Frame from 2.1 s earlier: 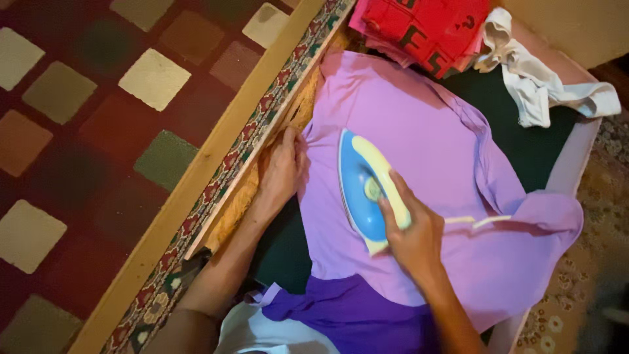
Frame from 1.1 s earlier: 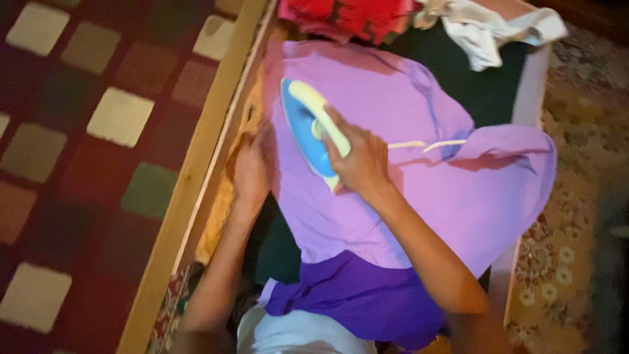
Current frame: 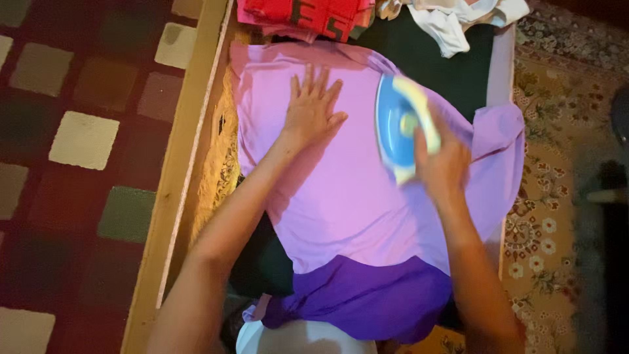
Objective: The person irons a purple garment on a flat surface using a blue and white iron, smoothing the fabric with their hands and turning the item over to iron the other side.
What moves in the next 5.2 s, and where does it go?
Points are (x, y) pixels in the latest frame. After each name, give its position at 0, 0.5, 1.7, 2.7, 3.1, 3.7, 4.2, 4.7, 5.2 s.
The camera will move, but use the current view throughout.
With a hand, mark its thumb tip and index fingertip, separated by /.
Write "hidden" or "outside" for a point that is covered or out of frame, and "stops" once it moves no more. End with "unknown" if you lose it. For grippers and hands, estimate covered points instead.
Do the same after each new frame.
blue and white iron: (405, 126) (414, 207) (389, 143) (293, 106) (331, 213) (334, 225) (306, 128) (336, 99) (389, 126)
left hand: (342, 115)/(334, 79) (347, 103)/(338, 68) (328, 101)/(314, 65) (260, 96)/(254, 67) (258, 94)/(248, 67) (274, 101)/(267, 79) (267, 103)/(266, 80) (296, 90)/(299, 60) (320, 107)/(309, 71)
right hand: (419, 131)/(431, 106) (427, 208)/(445, 181) (401, 151)/(418, 123) (302, 102)/(305, 70) (346, 220)/(344, 189) (353, 239)/(345, 210) (321, 132)/(323, 101) (347, 100)/(355, 70) (403, 131)/(414, 103)

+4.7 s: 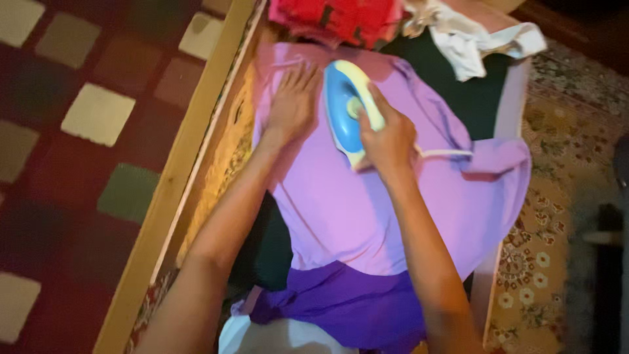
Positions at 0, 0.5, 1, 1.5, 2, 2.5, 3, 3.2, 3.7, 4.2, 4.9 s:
blue and white iron: (352, 110) (400, 130) (423, 187) (428, 129) (456, 101) (450, 147) (397, 188) (421, 139) (379, 163) (432, 75) (507, 15)
left hand: (311, 96)/(318, 69) (333, 116)/(326, 81) (340, 115)/(343, 82) (362, 107)/(363, 78) (362, 107)/(360, 78) (363, 109)/(362, 78) (356, 111)/(354, 81) (357, 109)/(354, 76) (333, 109)/(322, 72) (316, 153)/(305, 113) (296, 234)/(262, 203)
right hand: (362, 113)/(373, 85) (413, 149)/(426, 123) (432, 200)/(450, 176) (434, 145)/(455, 123) (460, 111)/(482, 90) (459, 169)/(486, 148) (412, 214)/(435, 190) (431, 160)/(452, 138) (390, 184)/(409, 159) (438, 86)/(468, 62) (443, 51)/(463, 41)

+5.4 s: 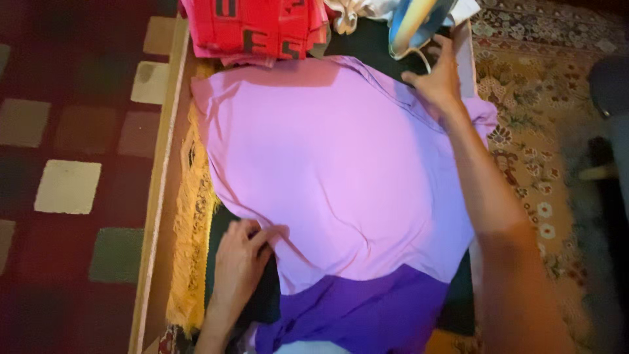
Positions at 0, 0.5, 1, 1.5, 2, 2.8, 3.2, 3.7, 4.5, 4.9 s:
two-tone purple dress: (344, 202) (345, 220) (336, 214) (337, 214) (351, 228) (348, 154) (339, 124) (370, 165) (346, 140) (343, 160)
left hand: (273, 246)/(282, 226) (267, 223)/(268, 214) (269, 270)/(276, 259) (259, 252)/(276, 232) (233, 227)/(226, 228) (256, 153)/(268, 156) (88, 131)/(99, 133) unknown
right hand: (404, 74)/(433, 35) (442, 272)/(416, 219) (403, 273)/(385, 258) (397, 266)/(394, 246) (475, 294)/(474, 266) (445, 174)/(445, 178) (590, 186)/(576, 189) (577, 138)/(564, 139) (447, 203)/(442, 200) (434, 239)/(434, 232)

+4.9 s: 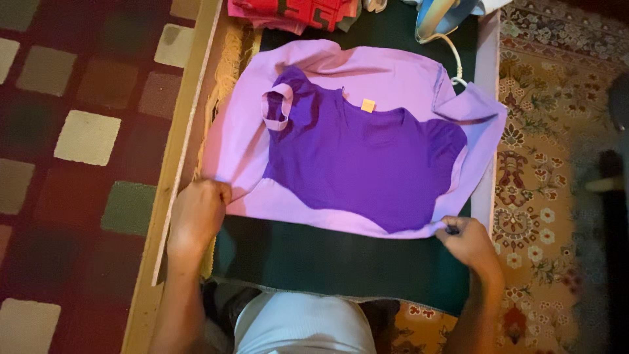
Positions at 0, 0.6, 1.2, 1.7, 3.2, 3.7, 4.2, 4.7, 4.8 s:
blue and white iron: (442, 17) (442, 17) (442, 17) (442, 17) (385, 107) (401, 96) (389, 117) (346, 121) (342, 103)
two-tone purple dress: (356, 143) (352, 143) (351, 114) (353, 124) (328, 117) stops
left hand: (220, 194)/(225, 201) (298, 131)/(260, 92) (277, 52)/(254, 10) (327, 122)/(306, 80) (332, 119)/(320, 84) (330, 119)/(311, 81) (323, 112)/(303, 76) (293, 102)/(288, 76) (286, 103)/(283, 76)
right hand: (438, 232)/(438, 226) (424, 149)/(446, 124) (449, 59)/(469, 38) (420, 78)/(447, 59) (386, 84)/(393, 66) (407, 66)/(419, 50) (396, 86)/(405, 70) (336, 93)/(349, 70) (331, 82)/(346, 63)

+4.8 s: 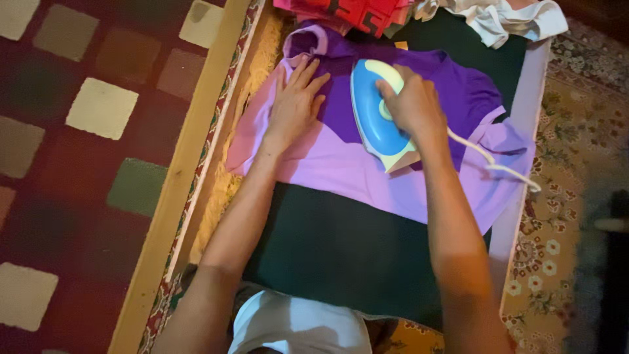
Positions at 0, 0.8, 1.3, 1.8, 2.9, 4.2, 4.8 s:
blue and white iron: (383, 112) (377, 176) (380, 181) (367, 176) (449, 157) (380, 113) (371, 95)
two-tone purple dress: (378, 134) (388, 138) (395, 134) (382, 135) stops
left hand: (324, 102)/(327, 74) (283, 169)/(263, 153) (266, 158)/(260, 143) (309, 159)/(318, 133) (381, 133)/(372, 91) (326, 93)/(327, 66) (319, 96)/(325, 72)
right hand: (380, 91)/(397, 72) (365, 174)/(368, 146) (373, 187)/(372, 160) (367, 186)/(373, 160) (461, 149)/(479, 129) (388, 106)/(401, 77) (381, 81)/(393, 55)

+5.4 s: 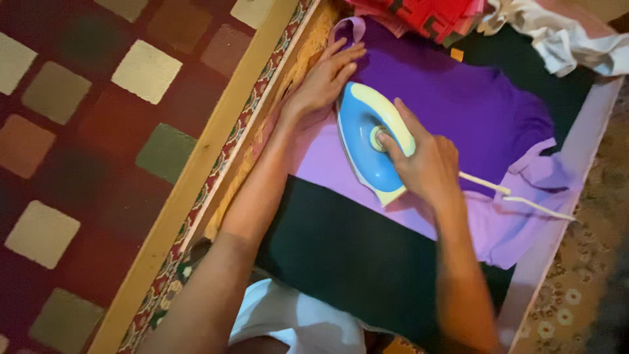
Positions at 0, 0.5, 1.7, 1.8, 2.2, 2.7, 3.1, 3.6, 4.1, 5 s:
blue and white iron: (375, 141) (356, 165) (508, 140) (500, 123) (484, 149) (467, 182) (474, 145) (460, 140) (460, 106) (402, 130)
left hand: (356, 67)/(365, 53) (360, 60)/(368, 49) (365, 104)/(385, 57) (383, 120)/(403, 79) (400, 138)/(404, 91) (395, 122)/(389, 79) (391, 117)/(387, 76) (386, 114)/(381, 73) (381, 100)/(381, 68) (347, 80)/(360, 54)
right hand: (380, 145)/(397, 109) (362, 173)/(364, 141) (528, 125)/(556, 112) (520, 106)/(551, 92) (506, 139)/(525, 113) (493, 166)/(519, 143) (499, 131)/(528, 108) (483, 122)/(507, 95) (480, 86)/(502, 58) (415, 119)/(430, 83)

